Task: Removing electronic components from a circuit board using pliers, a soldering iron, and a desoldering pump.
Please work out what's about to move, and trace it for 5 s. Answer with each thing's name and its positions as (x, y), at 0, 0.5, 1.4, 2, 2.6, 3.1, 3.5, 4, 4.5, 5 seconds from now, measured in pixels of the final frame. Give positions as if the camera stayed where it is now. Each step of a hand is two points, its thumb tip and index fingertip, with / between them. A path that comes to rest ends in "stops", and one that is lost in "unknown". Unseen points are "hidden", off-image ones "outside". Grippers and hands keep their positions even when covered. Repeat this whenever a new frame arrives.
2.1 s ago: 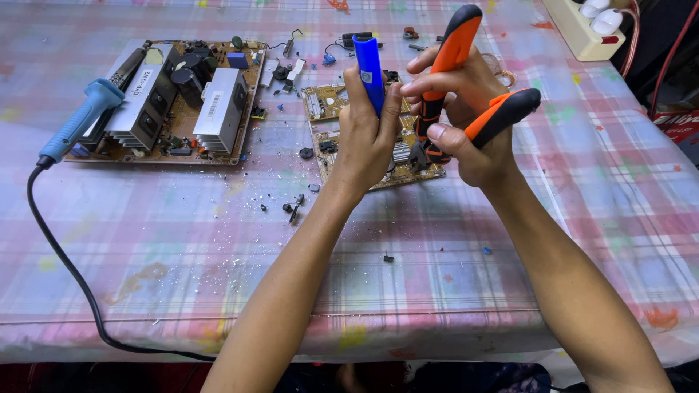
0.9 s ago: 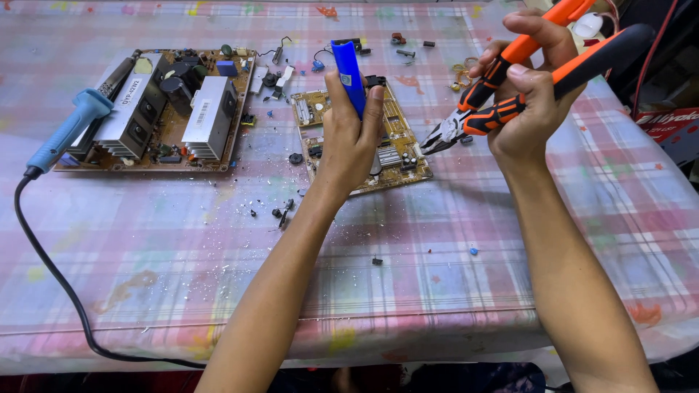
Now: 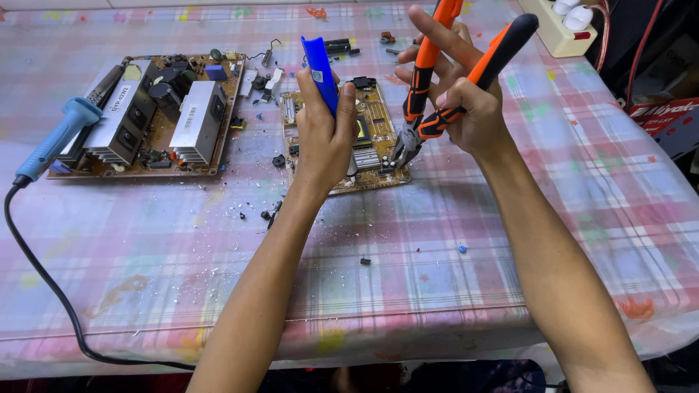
orange and black pliers: (439, 100) (434, 107) (460, 110) (439, 112) (464, 110) (467, 112) (469, 112) (524, 93) (514, 90) (525, 87)
blue desoldering pump: (328, 93) (323, 93) (326, 92) (323, 89) (331, 91) (330, 90) (329, 91) (329, 90) (323, 91) (296, 87)
tiny dark electronic component: hidden hidden hidden hidden (385, 168) (391, 163) (393, 160) (420, 119) stops
left hand: (347, 86)/(336, 82) (345, 84)/(334, 86) (345, 86)/(334, 82) (344, 83)/(333, 79) (352, 88)/(340, 79) (350, 86)/(340, 81) (349, 87)/(339, 82) (350, 85)/(340, 83) (345, 83)/(334, 81) (318, 71)/(303, 72)
right hand: (447, 106)/(414, 16) (449, 117)/(405, 53) (468, 98)/(461, 46) (444, 104)/(417, 58) (473, 89)/(473, 52) (474, 90)/(475, 59) (479, 95)/(481, 58) (565, 70)/(586, 31) (540, 70)/(565, 17) (556, 41)/(553, 45)

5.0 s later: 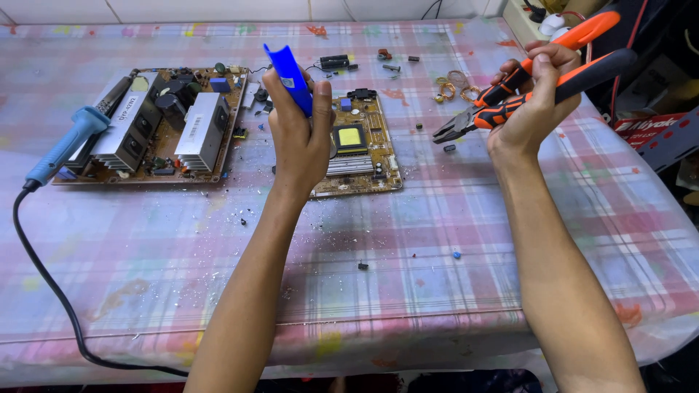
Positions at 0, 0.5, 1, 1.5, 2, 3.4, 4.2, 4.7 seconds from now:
orange and black pliers: (513, 100) (470, 86) (481, 135) stops
blue desoldering pump: (300, 98) (273, 96) (283, 107) (269, 98) (256, 86) (200, 85) (255, 91) (257, 95)
small green and brown circuit board: (339, 144) (339, 144) (339, 144) (339, 144) (335, 145) (362, 71) (366, 121) (367, 109)
left hand: (322, 84)/(307, 85) (287, 85)/(271, 67) (297, 96)/(287, 85) (282, 81)/(273, 77) (267, 70)/(258, 60) (203, 58)/(191, 57) (267, 66)/(256, 62) (254, 62)/(236, 53)
right hand: (541, 59)/(538, 63) (455, 64)/(479, 20) (431, 112)/(439, 97) (390, 135)/(389, 116) (343, 191)/(341, 189) (429, 57)/(428, 60) (419, 113)/(418, 94) (420, 95)/(422, 94)

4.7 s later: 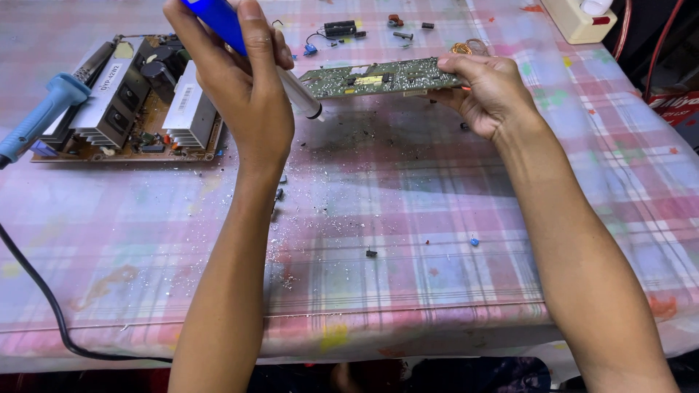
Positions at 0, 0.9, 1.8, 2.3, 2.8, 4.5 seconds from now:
blue desoldering pump: (249, 49) (287, 61) (301, 60) (299, 67) (294, 64) (198, 318)
small green and brown circuit board: (377, 79) (368, 103) (344, 110) (334, 97) stops
left hand: (244, 4)/outside (298, 29)/(288, 24) (321, 48)/(310, 44) (317, 57)/(307, 48) (311, 53)/(301, 44) (252, 300)/(238, 234)
right hand: (438, 61)/(440, 59) (421, 98)/(423, 73) (401, 110)/(403, 98) unknown

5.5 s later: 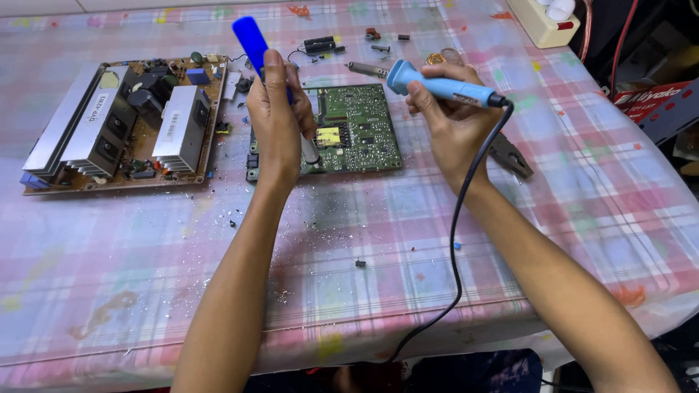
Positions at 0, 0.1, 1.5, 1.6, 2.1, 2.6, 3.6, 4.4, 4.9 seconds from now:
blue desoldering pump: (277, 85) (289, 82) (305, 70) (302, 66) (311, 75) (309, 76) (296, 72) (300, 75) (307, 78)
light blue soldering iron: (421, 83) (423, 85) (458, 99) (459, 98) (457, 99) (453, 104) (441, 130) stops
left hand: (270, 59)/(290, 91) (298, 63)/(307, 80) (326, 74)/(303, 35) (323, 71)/(301, 39) (331, 84)/(313, 67) (330, 84)/(311, 65) (318, 80)/(299, 67) (320, 81)/(299, 63) (327, 84)/(309, 65)
right hand: (415, 83)/(428, 72) (417, 86)/(427, 73) (453, 83)/(463, 90) (455, 83)/(464, 91) (451, 85)/(462, 91) (445, 91)/(453, 95) (431, 123)/(441, 127) (434, 126)/(444, 129) (433, 142)/(433, 129)

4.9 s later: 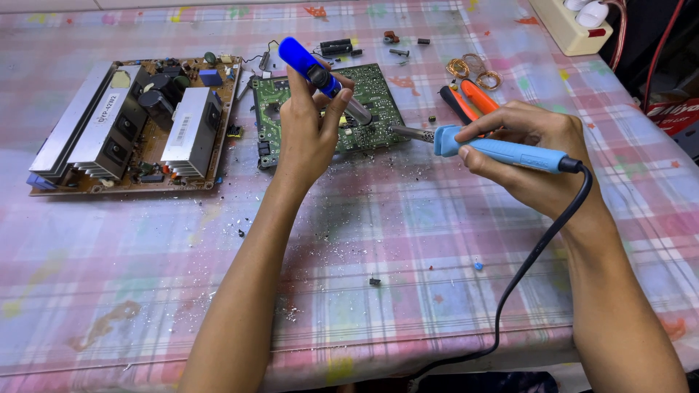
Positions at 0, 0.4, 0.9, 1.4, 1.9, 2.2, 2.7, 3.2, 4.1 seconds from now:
light blue soldering iron: (472, 146) (472, 140) (468, 148) (472, 144) (490, 116) (497, 106) (492, 107) (495, 110) (475, 129)
right hand: (460, 154)/(461, 141) (457, 137)/(467, 133) (452, 152)/(460, 144) (454, 150)/(459, 138) (468, 112)/(475, 106) (488, 87)/(494, 95) (496, 86)/(505, 101) (495, 90)/(501, 102) (460, 107)/(475, 119)

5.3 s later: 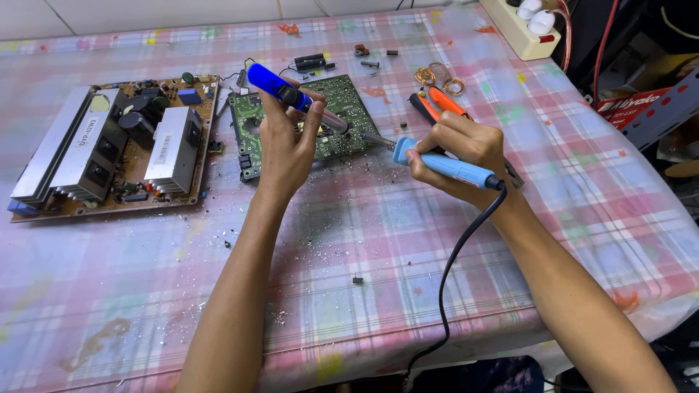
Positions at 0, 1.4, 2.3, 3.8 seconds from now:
blue desoldering pump: (298, 99) (323, 100) (303, 99) (290, 99)
light blue soldering iron: (424, 158) (469, 113) (450, 122) (447, 123)
left hand: (314, 103)/(295, 86) (340, 105)/(327, 88) (320, 102)/(307, 87) (310, 98)/(295, 85)
right hand: (409, 149)/(422, 153) (470, 93)/(477, 103) (445, 103)/(454, 115) (443, 104)/(448, 116)

